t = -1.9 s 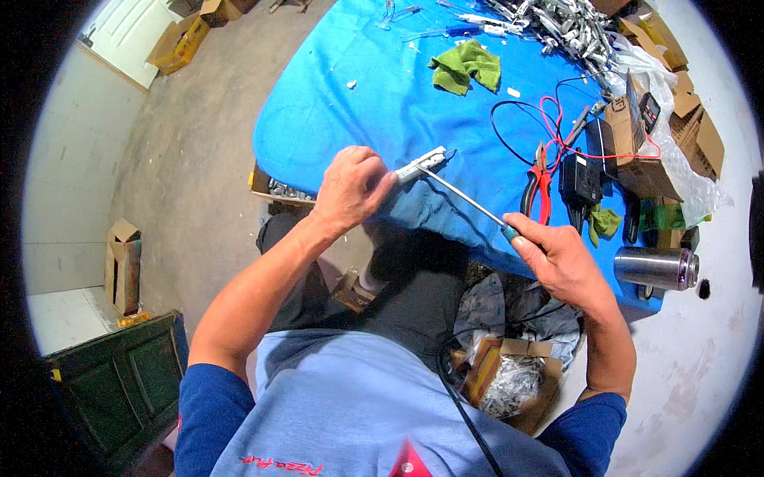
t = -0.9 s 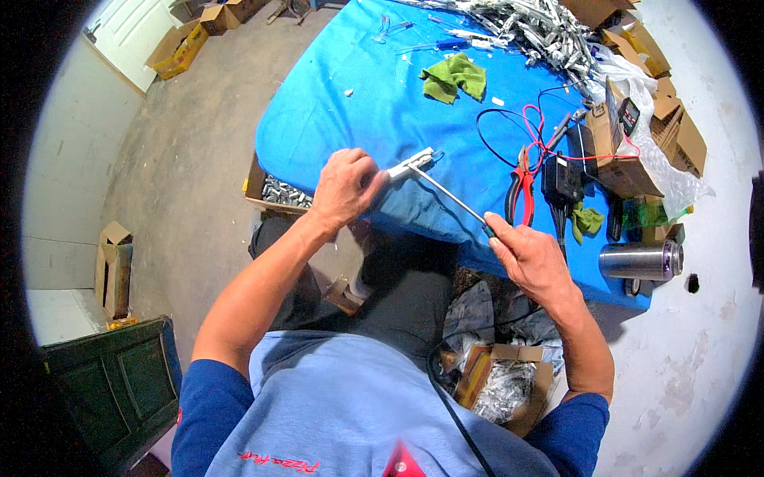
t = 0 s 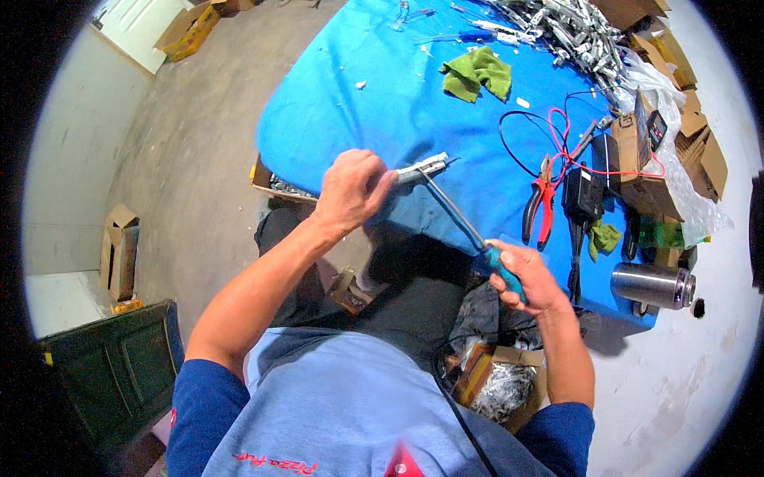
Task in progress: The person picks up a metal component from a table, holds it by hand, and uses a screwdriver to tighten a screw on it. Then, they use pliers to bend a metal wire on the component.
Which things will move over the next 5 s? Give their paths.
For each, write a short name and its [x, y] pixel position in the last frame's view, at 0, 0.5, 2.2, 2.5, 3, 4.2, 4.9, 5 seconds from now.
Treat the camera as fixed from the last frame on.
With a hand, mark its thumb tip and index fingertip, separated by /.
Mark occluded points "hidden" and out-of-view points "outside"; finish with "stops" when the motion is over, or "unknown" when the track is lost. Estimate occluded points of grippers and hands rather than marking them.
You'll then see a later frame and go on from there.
teal-handled screwdriver: [473, 233] [472, 233] [412, 142] [419, 143] [394, 150] [484, 149] [453, 263] [448, 263]
silver-white metal component: [417, 171] [418, 166] [407, 170] [414, 173] [409, 180] [409, 174] [400, 172] [400, 176]
left hand: [392, 175]/[378, 176] [396, 175]/[382, 176] [408, 224]/[398, 219] [379, 200]/[365, 202] [397, 179]/[382, 166] [406, 172]/[394, 159] [392, 184]/[380, 172] [392, 188]/[382, 177]
right hand: [503, 252]/[485, 243] [496, 266]/[493, 242] [406, 187]/[439, 172] [421, 195]/[443, 176] [433, 201]/[442, 167] [482, 196]/[484, 178] [465, 310]/[469, 278] [463, 308]/[465, 278]

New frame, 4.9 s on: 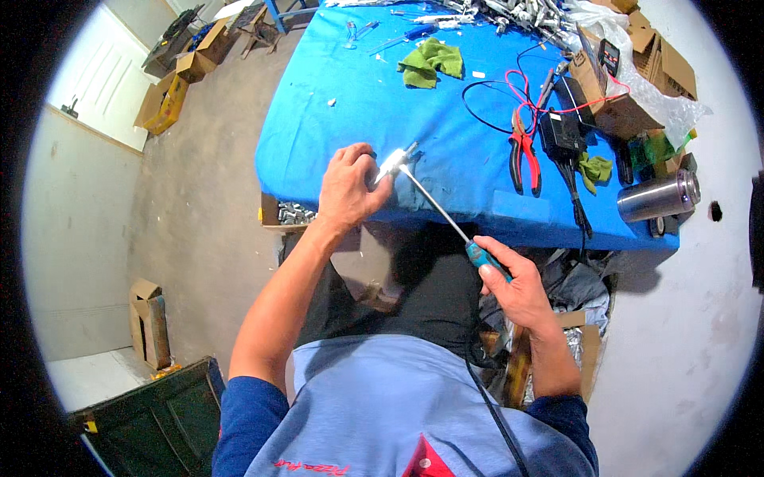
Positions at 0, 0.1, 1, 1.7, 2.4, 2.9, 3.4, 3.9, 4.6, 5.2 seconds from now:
teal-handled screwdriver: [457, 229] [453, 231] [443, 218] [446, 215] [443, 210] [453, 202] [444, 206] [443, 199] [448, 204] [448, 194]
silver-white metal component: [389, 166] [389, 169] [387, 161] [386, 158] stops
right hand: [481, 268]/[477, 239] [480, 268]/[473, 240] [469, 253]/[465, 228] [474, 237]/[464, 220] [467, 240]/[461, 214] [485, 215]/[468, 204] [469, 234]/[463, 213] [472, 226]/[463, 209] [478, 227]/[467, 212] [478, 214]/[469, 203]

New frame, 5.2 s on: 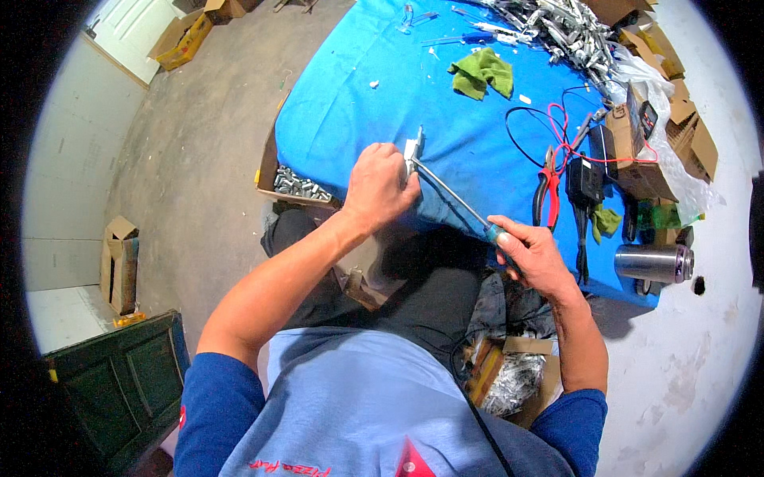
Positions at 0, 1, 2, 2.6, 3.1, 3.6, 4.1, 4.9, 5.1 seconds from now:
teal-handled screwdriver: [472, 211] [469, 216] [462, 225] [461, 217] [460, 218] [476, 201] [475, 196] [474, 184] [475, 182]
right hand: [497, 239]/[488, 224] [495, 249]/[485, 230] [486, 256]/[479, 243] [479, 255]/[485, 242] [479, 249]/[476, 242] [505, 223]/[494, 211] [505, 216]/[493, 212] [505, 212]/[500, 194] [507, 202]/[495, 201]

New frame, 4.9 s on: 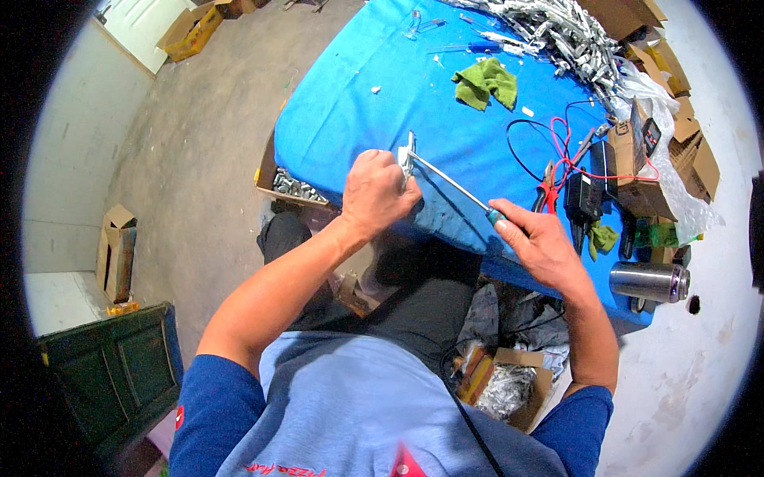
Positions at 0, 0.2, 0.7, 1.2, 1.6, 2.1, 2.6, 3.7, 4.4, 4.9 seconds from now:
teal-handled screwdriver: [470, 197] [471, 195] [472, 193] [483, 186] [472, 190] [479, 191] [501, 147] [463, 175] stops
silver-white metal component: [405, 162] [404, 163] [403, 163] [404, 162] [403, 162] [406, 161] [403, 159] [417, 309] [425, 326] [412, 318]
left hand: [410, 180]/[392, 186] [411, 183]/[393, 189] [409, 181]/[391, 188] [410, 184]/[394, 191] [408, 182]/[392, 188] [411, 180]/[392, 188] [409, 178]/[388, 189] [406, 283]/[407, 297] [418, 295]/[426, 310] [407, 291]/[414, 309]
right hand: [500, 227]/[496, 208] [503, 217]/[491, 215] [505, 218]/[499, 197] [515, 192]/[500, 199] [502, 214]/[493, 198] [511, 210]/[498, 203] [519, 178]/[534, 160] [415, 276]/[411, 260] [435, 298]/[433, 283] [567, 375]/[583, 376]

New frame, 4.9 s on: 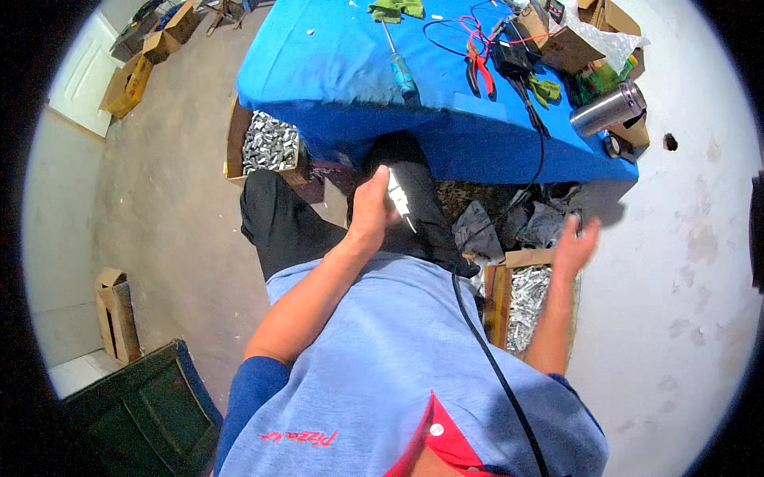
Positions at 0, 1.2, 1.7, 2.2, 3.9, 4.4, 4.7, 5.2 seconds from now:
silver-white metal component: [396, 194] [391, 227] [389, 233] [388, 228] [361, 210] [356, 213] [359, 205] [367, 212]
small white plastic piece: hidden hidden hidden hidden hidden [366, 206] [375, 187] [391, 203]
left hand: [382, 166]/[396, 186] [405, 233]/[394, 236] [401, 242]/[380, 241] [393, 233]/[379, 232] [366, 209]/[360, 219] [362, 215]/[351, 220] [369, 202]/[358, 213] [379, 214]/[368, 220]
right hand: [575, 218]/[591, 214] [406, 224]/[408, 225] [402, 234]/[407, 241] [401, 227]/[400, 228] [375, 212]/[377, 214] [374, 208]/[377, 207] [376, 193]/[376, 193] [394, 204]/[382, 204]

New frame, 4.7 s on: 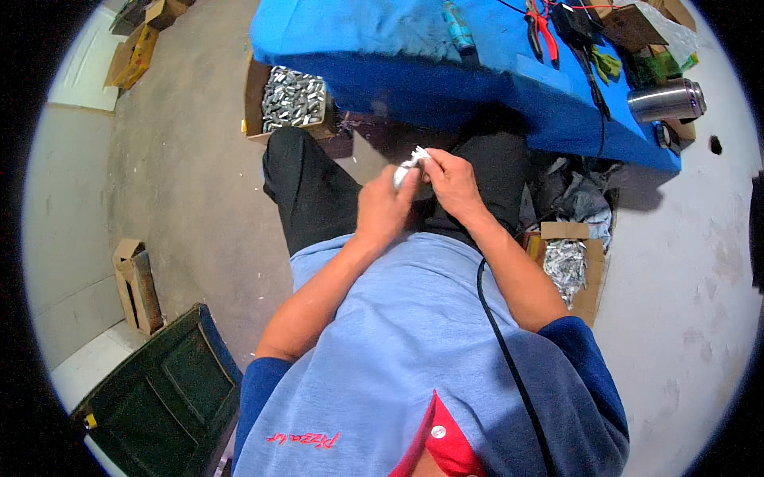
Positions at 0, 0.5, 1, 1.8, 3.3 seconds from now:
silver-white metal component: [402, 174] [413, 185] [464, 200] [485, 212] [456, 221]
small white plastic piece: [420, 154] [441, 176] [493, 193] [570, 225] hidden
left hand: [416, 173]/[401, 182] [426, 188]/[413, 192] [472, 209]/[456, 204] [495, 221]/[474, 216] [450, 234]/[464, 216]
right hand: [422, 161]/[421, 160] [446, 178]/[431, 176] [486, 196]/[473, 190] [566, 220]/[564, 218] [538, 209]/[548, 210]

